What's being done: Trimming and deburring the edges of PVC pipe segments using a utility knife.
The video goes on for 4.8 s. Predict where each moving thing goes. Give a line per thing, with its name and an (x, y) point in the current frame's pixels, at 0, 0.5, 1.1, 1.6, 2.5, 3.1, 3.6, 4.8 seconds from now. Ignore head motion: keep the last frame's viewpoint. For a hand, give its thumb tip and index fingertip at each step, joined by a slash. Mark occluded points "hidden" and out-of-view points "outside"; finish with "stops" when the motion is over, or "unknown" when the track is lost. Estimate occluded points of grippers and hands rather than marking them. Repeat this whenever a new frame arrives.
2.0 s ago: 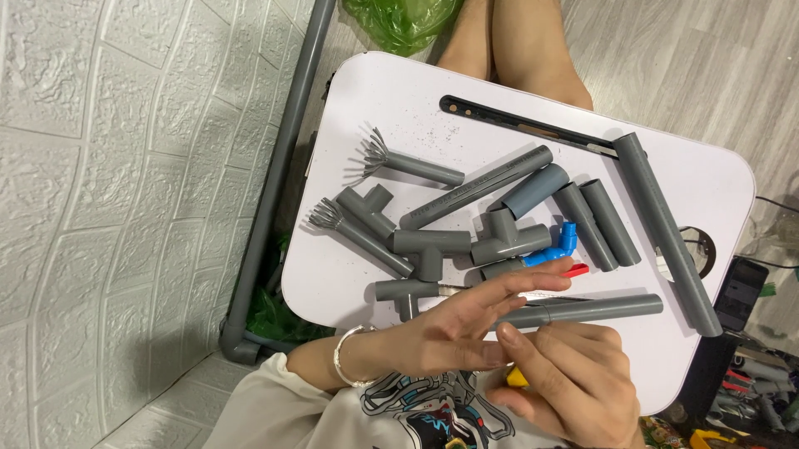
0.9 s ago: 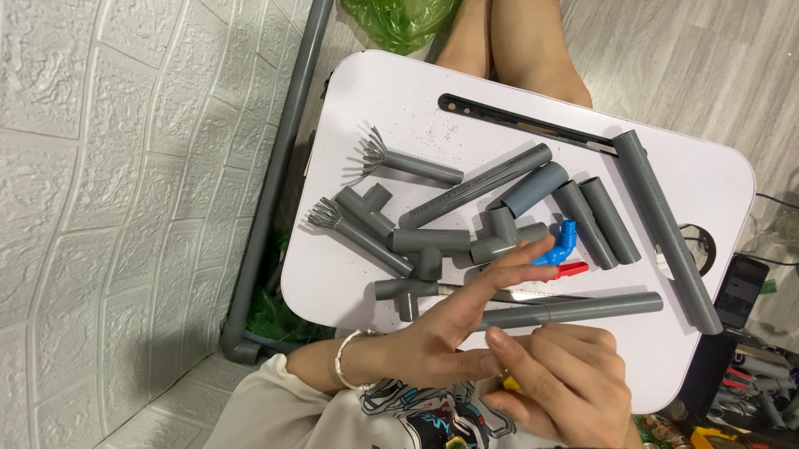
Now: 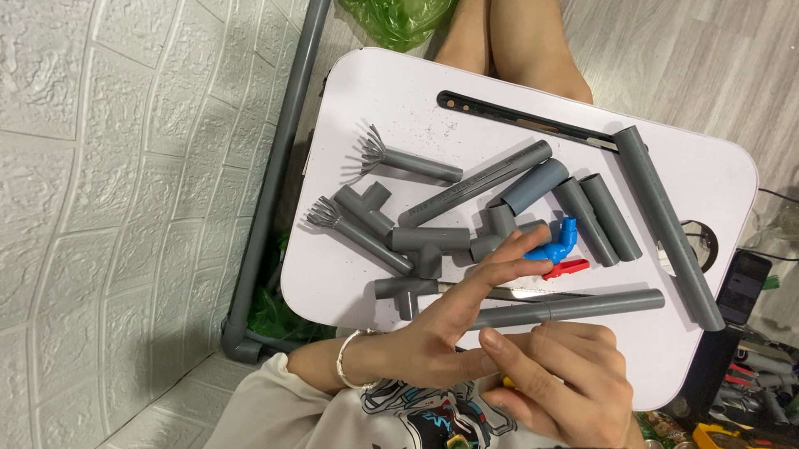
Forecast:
yellow utility knife: (508, 382) (508, 387) (509, 388) (516, 393) (557, 402) (566, 389) (575, 337) (500, 356)
left hand: (513, 361)/(548, 269) (508, 366)/(544, 271) (519, 377)/(543, 267) (518, 389)/(527, 264) (509, 349)/(517, 276) (509, 361)/(524, 304) (471, 315)/(473, 344) (481, 334)/(510, 346)
right hand: (480, 389)/(485, 336) (481, 396)/(480, 344) (485, 392)/(478, 346) (499, 408)/(485, 358) (514, 349)/(519, 339) (524, 343)/(528, 349) (550, 338)/(576, 279) (481, 357)/(501, 319)

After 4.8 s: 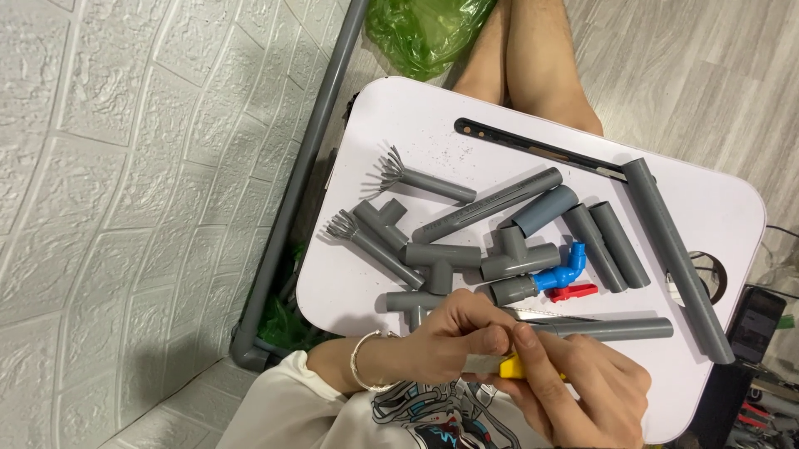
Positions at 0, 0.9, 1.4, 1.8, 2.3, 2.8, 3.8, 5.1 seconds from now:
yellow utility knife: (514, 368) (518, 365) (517, 368) (517, 369) (518, 373) (518, 374) (521, 391) (521, 392)
left hand: (498, 343)/(526, 357) (501, 347)/(498, 377) (502, 351)/(495, 382) (499, 353)/(485, 380) (497, 358)/(490, 387) (502, 365)/(491, 386) (502, 373)/(467, 393) (511, 379)/(500, 398)
right hand: (495, 368)/(516, 331) (504, 366)/(520, 327) (505, 367)/(518, 331) (506, 366)/(519, 336) (505, 370)/(517, 338) (506, 373)/(516, 340) (503, 390)/(510, 367) (503, 386)/(506, 362)

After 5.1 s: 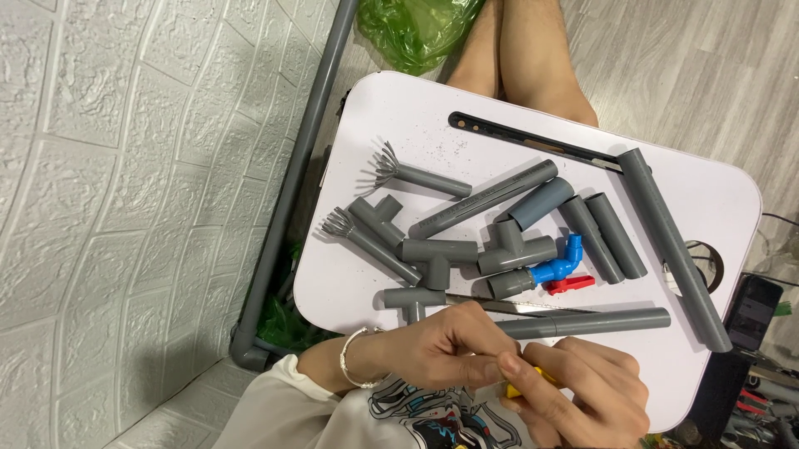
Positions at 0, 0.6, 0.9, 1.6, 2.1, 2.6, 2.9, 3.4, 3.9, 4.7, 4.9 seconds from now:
yellow utility knife: (516, 389) (540, 379) (541, 388) (534, 373) (535, 371) (534, 371) (533, 372) (517, 393) (518, 395) (535, 379) (535, 379)
left hand: (504, 376)/(494, 396) (504, 376)/(481, 381) (498, 376)/(475, 380) (501, 375)/(458, 377) (504, 372)/(462, 378) (504, 373)/(460, 375) (506, 375)/(461, 373) (507, 381)/(454, 371) (509, 378)/(460, 370) (508, 380)/(470, 373) (510, 376)/(473, 371)
right hand: (497, 384)/(500, 359) (528, 391)/(529, 343) (526, 414)/(529, 341) (494, 396)/(502, 364) (495, 386)/(503, 367) (495, 386)/(499, 367) (494, 396)/(500, 366) (491, 404)/(505, 358) (492, 399)/(501, 364) (497, 397)/(499, 370) (495, 396)/(499, 371)

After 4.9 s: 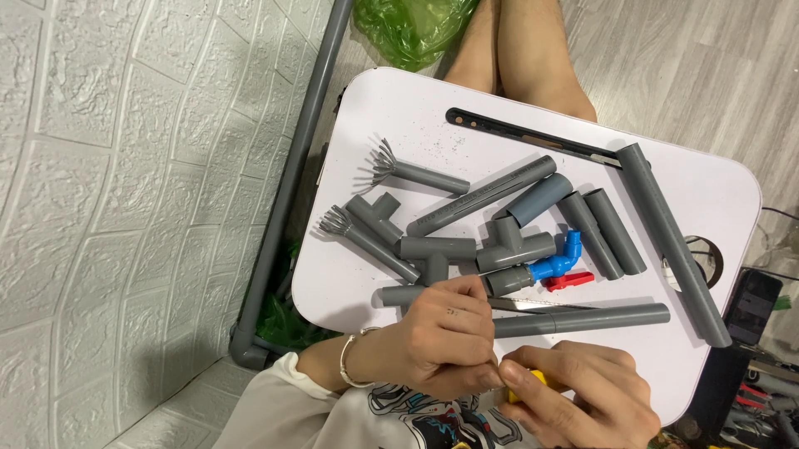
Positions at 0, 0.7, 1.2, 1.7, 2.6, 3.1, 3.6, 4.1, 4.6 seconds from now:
yellow utility knife: (534, 378) (523, 392) (518, 396) (520, 379) (525, 381) (518, 392) (522, 394) (535, 375) (535, 376)
left hand: (508, 376)/(471, 371) (508, 384)/(467, 373) (508, 380)/(474, 371) (505, 376)/(464, 369) (506, 374)/(476, 373) (506, 382)/(484, 366) (490, 377)/(477, 392) (489, 377)/(487, 390) (488, 376)/(484, 390)
right hand: (493, 396)/(498, 370) (499, 417)/(517, 361) (495, 412)/(504, 367) (488, 404)/(513, 386) (490, 403)/(499, 386) (501, 410)/(510, 383) (504, 409)/(511, 368) (491, 393)/(505, 369) (493, 382)/(499, 370)

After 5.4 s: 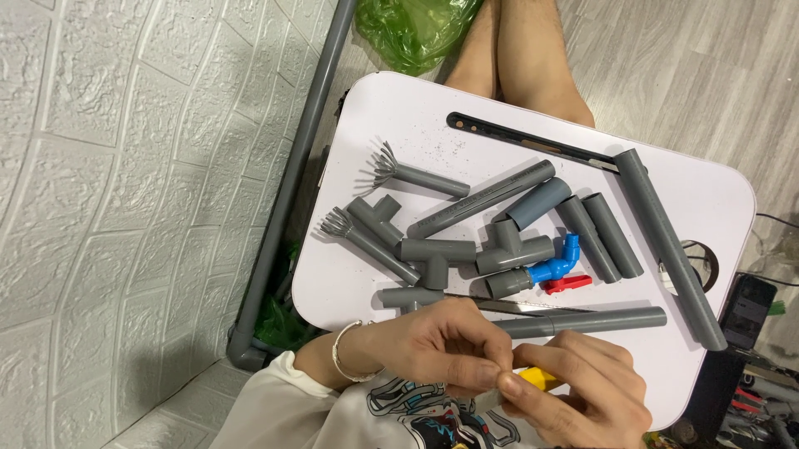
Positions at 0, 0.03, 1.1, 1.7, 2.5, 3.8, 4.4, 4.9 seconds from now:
yellow utility knife: (534, 378) (534, 378) (550, 373) (558, 372) (561, 411) (581, 344) (572, 412) (579, 351)
left hand: (490, 381)/(489, 391) (490, 381)/(489, 391) (498, 379)/(489, 385) (496, 362)/(506, 368) (508, 353)/(498, 332) (492, 325)/(500, 341) (494, 328)/(501, 331) (492, 324)/(494, 324)
right hand: (492, 386)/(495, 379) (492, 387)/(495, 378) (543, 405)/(528, 376) (531, 400)/(543, 324) (519, 345)/(523, 342) (542, 331)/(542, 307) (518, 376)/(516, 359) (545, 354)/(558, 309)

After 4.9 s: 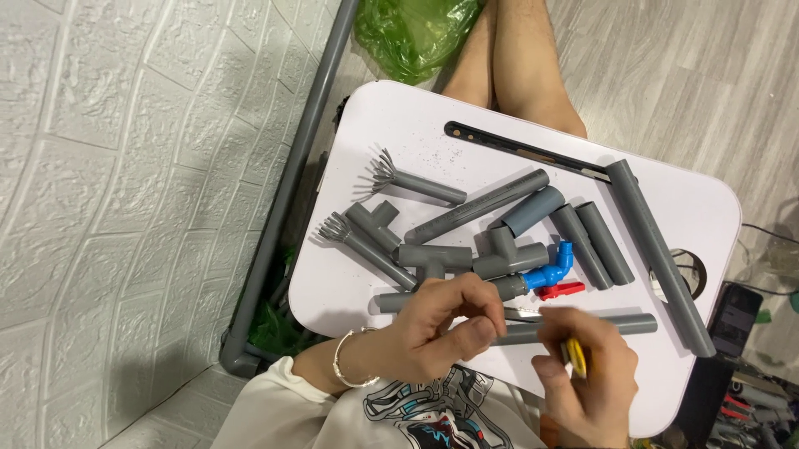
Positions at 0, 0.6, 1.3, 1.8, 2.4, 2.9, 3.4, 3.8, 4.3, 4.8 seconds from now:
yellow utility knife: (576, 357) (571, 319) (513, 323) (512, 328) (513, 338) (516, 337) (513, 336) stops
left hand: (494, 329)/(495, 329) (466, 285)/(539, 273) (505, 334)/(541, 284) (502, 333)/(533, 299) (506, 347)/(537, 294) (507, 344)/(534, 308) (503, 340)/(536, 300) (504, 341)/(532, 305) (502, 335)/(528, 307) (501, 333)/(522, 312)
right hand: (542, 360)/(555, 316) (550, 324)/(585, 275) (497, 333)/(521, 297) (500, 334)/(524, 298) (499, 351)/(517, 314) (495, 344)/(521, 314) (498, 344)/(518, 311) (488, 335)/(519, 307) (498, 328)/(525, 306) (500, 325)/(526, 302)

